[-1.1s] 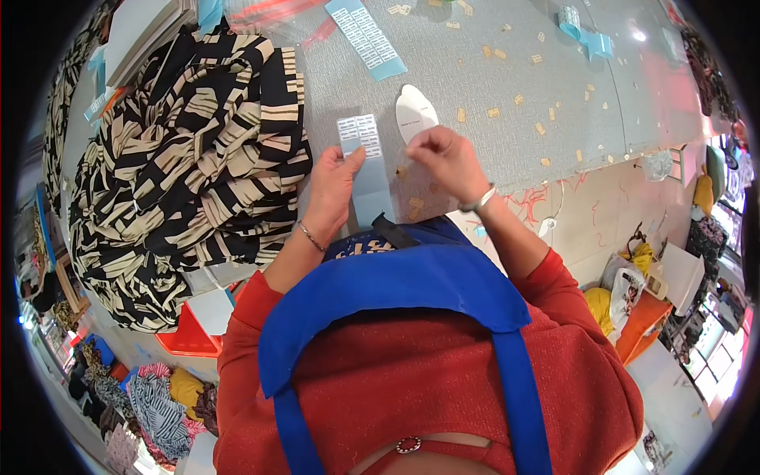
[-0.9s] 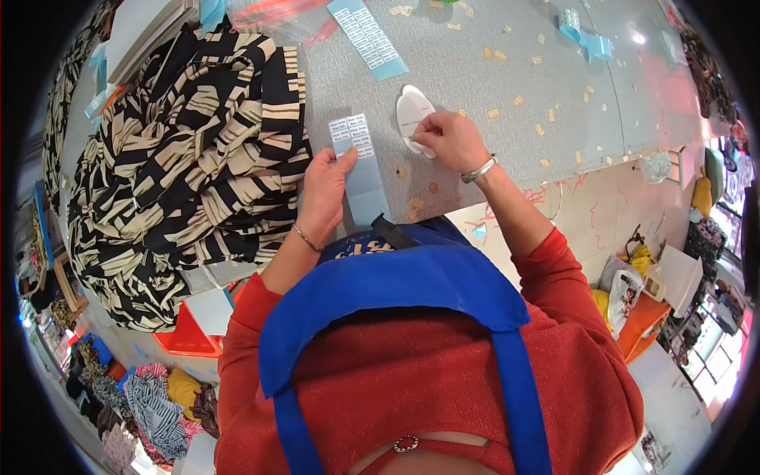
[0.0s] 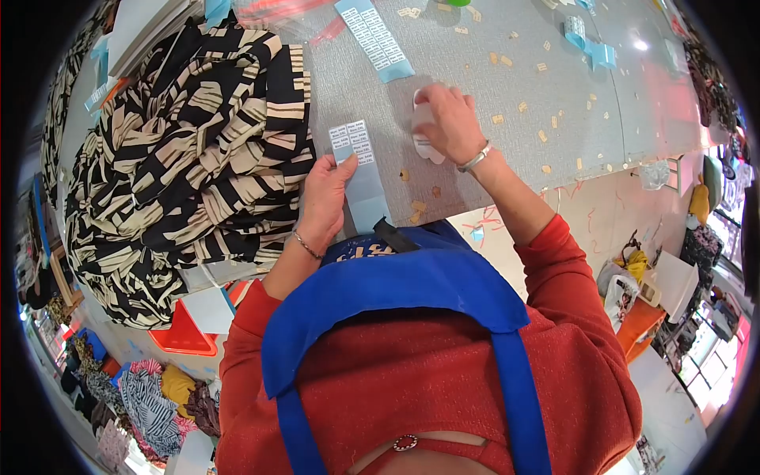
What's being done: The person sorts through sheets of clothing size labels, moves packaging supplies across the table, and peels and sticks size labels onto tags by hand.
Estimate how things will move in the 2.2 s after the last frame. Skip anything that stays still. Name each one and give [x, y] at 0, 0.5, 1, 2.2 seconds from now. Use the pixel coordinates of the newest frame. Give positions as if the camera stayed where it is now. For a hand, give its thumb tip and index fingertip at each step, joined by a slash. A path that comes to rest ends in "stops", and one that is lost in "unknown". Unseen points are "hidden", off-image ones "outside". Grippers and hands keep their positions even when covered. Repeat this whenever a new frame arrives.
blue sheet of size labels: [359, 173] [364, 157] [358, 151] [358, 173]
white oval tag: [426, 131] [483, 130] stops
stack of white oval tags: [429, 126] [429, 126] [402, 129] [399, 129]
small white size sticker: [423, 144] [483, 142] stops
left hand: [353, 156]/[353, 156] [355, 143]/[357, 139] [346, 129]/[347, 126] [346, 141]/[343, 144]
right hand: [421, 127]/[419, 97] [482, 113]/[491, 95] [410, 143]/[419, 126] [403, 144]/[404, 140]

